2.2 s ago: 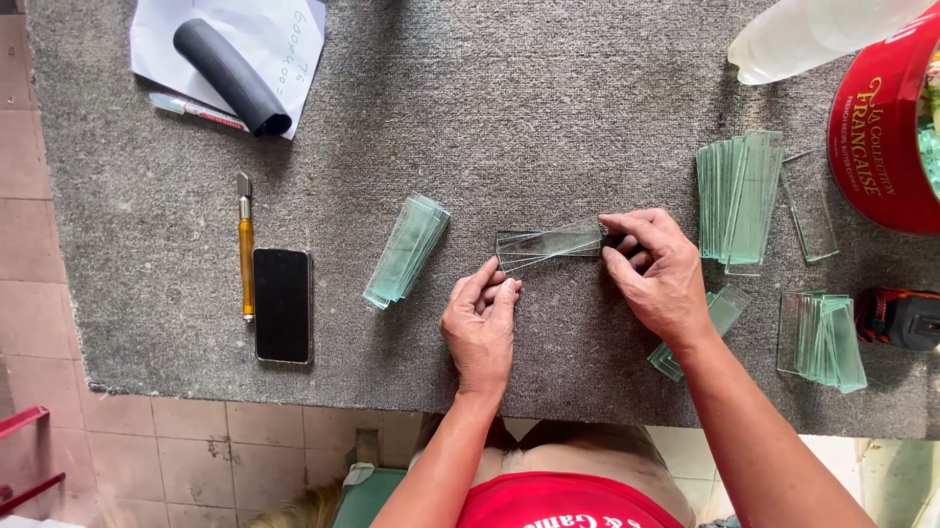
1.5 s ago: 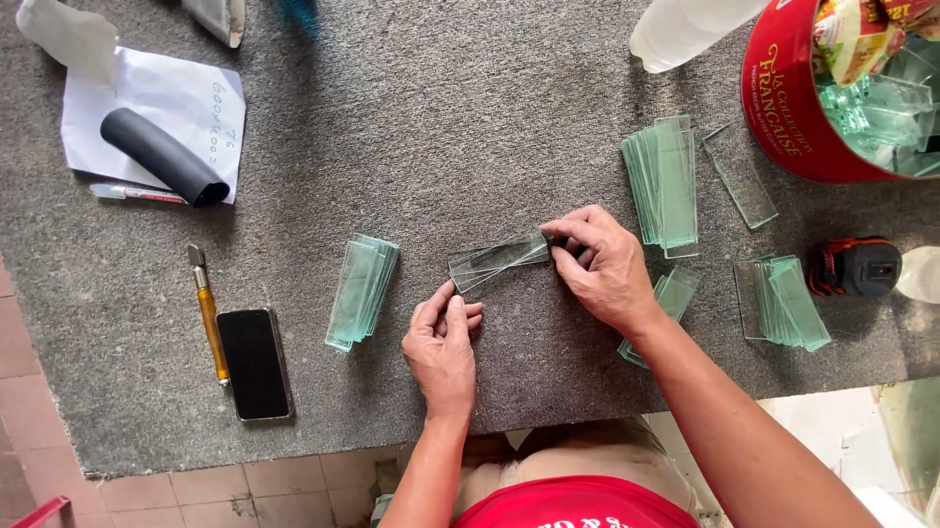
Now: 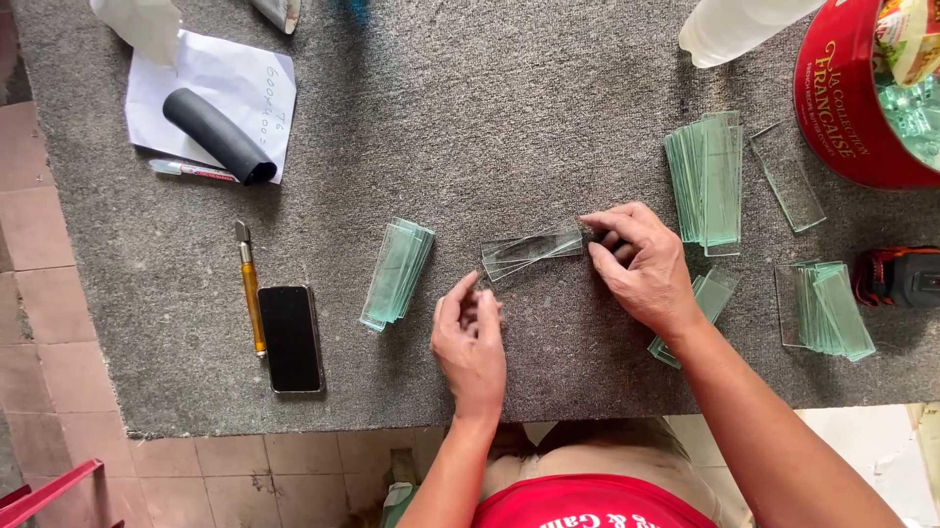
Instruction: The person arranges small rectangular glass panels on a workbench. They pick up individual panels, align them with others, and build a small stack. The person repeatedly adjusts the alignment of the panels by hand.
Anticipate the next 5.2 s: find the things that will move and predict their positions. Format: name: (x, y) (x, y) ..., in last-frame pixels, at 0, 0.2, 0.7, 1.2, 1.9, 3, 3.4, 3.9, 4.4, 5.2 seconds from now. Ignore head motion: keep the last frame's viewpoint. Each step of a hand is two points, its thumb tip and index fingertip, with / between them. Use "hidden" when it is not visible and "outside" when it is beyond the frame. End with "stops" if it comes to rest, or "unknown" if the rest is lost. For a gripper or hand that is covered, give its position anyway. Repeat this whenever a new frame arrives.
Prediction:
clear rectangular glass panel: (533, 255) (533, 255) (533, 255) (533, 255) (533, 255) (535, 252) (534, 251) (539, 281) (543, 319) (543, 319)
clear rectangular glass panel: hidden hidden hidden (458, 365) (523, 351) stops
left hand: (481, 296)/(476, 278) (453, 313)/(422, 291) (395, 309)/(366, 287) (420, 360)/(414, 335) (487, 358)/(487, 342) (498, 293)/(478, 260) (497, 287)/(486, 260) (496, 302)/(490, 283) (500, 297)/(484, 249) (495, 262)/(477, 240)
right hand: (595, 246)/(585, 223) (605, 282)/(591, 253) (606, 408)/(591, 390) (526, 390)/(526, 355) (570, 346)/(566, 324) (579, 253)/(567, 213) (575, 250)/(568, 216) (587, 285)/(575, 259) (584, 277)/(578, 243) (577, 279)/(582, 240)

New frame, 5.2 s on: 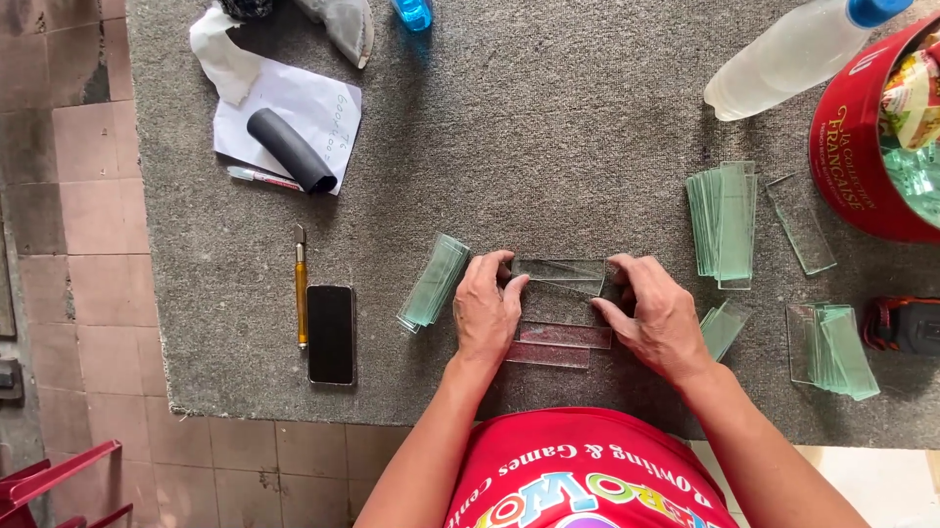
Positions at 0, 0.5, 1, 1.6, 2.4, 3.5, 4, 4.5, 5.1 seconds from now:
right hand: (600, 300)/(607, 265) (609, 275)/(605, 254) stops

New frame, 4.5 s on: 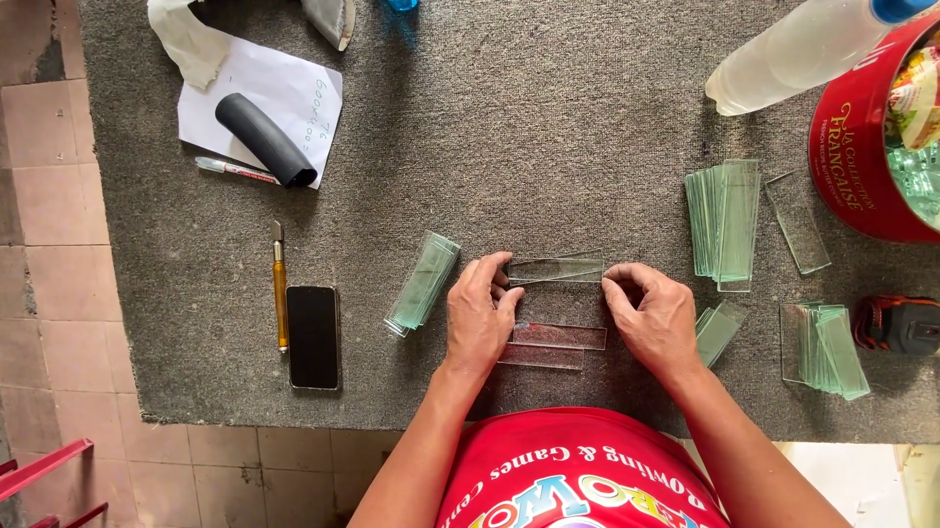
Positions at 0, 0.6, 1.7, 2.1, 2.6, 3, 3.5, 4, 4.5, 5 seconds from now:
left hand: (518, 291)/(510, 256) (519, 292)/(510, 257) (518, 294)/(499, 255) (519, 298)/(496, 251) (519, 298)/(496, 250) (522, 299)/(508, 261) (522, 292)/(509, 256) (519, 285)/(508, 247) (515, 271)/(510, 247) (505, 272)/(512, 251)
right hand: (607, 280)/(606, 277) (606, 280)/(606, 275) (602, 288)/(605, 278) (602, 286)/(606, 278) (602, 287)/(605, 278) (600, 293)/(602, 283) (600, 287)/(604, 276) (600, 279)/(605, 273) (609, 264)/(611, 253) (602, 244)/(603, 239)

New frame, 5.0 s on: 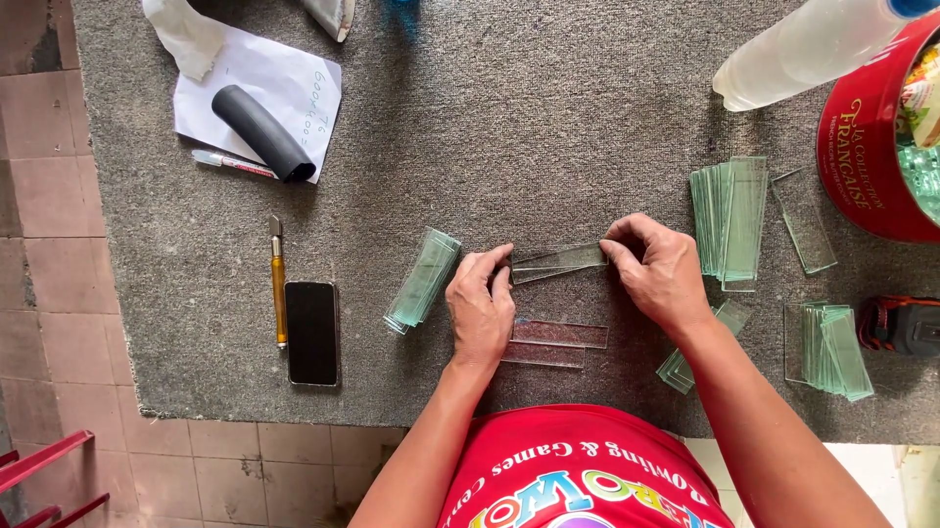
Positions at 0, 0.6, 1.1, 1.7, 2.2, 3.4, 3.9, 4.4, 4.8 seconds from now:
left hand: (506, 270)/(513, 249) (502, 267)/(511, 246) (514, 269)/(511, 248) (513, 274)/(511, 251) (518, 283)/(511, 252) (517, 285)/(511, 261) (520, 288)/(509, 261) (519, 275)/(508, 262) (516, 275)/(510, 265)
right hand: (605, 243)/(606, 238) (601, 236)/(603, 236) (605, 251)/(606, 239) (600, 276)/(608, 247) (601, 271)/(606, 246) (603, 279)/(607, 254) (606, 284)/(617, 276) (603, 280)/(605, 280) (611, 274)/(606, 276)

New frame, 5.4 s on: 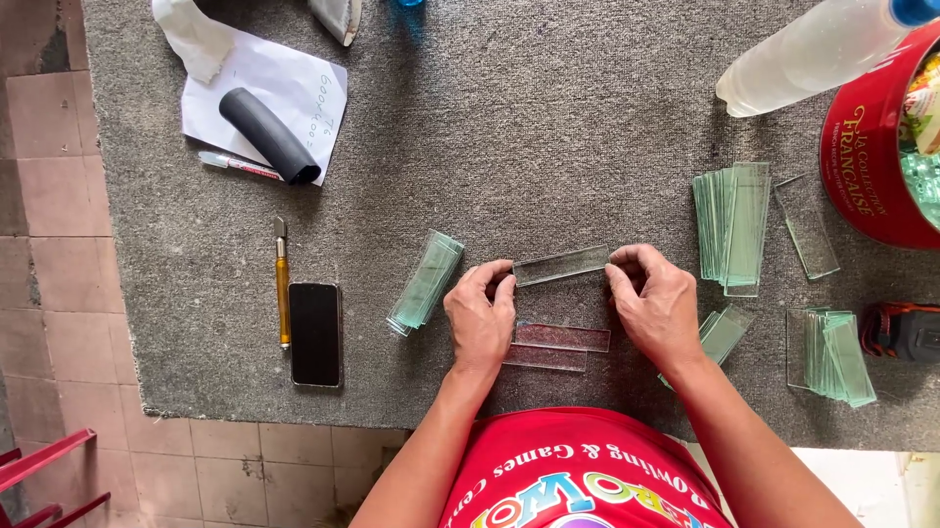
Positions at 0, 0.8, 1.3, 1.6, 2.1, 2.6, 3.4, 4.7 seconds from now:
left hand: (511, 278)/(513, 266) (501, 263)/(516, 252) (504, 260)/(515, 249) (503, 258)/(515, 248) (501, 257)/(512, 248) (504, 256)/(511, 246) (513, 262)/(511, 247) (521, 281)/(503, 249)
right hand: (612, 267)/(612, 263) (615, 260)/(612, 259) (616, 258)/(611, 257) (616, 257)/(612, 240) (612, 264)/(610, 245) (611, 265)/(608, 244) (613, 265)/(610, 244) (603, 287)/(601, 295)

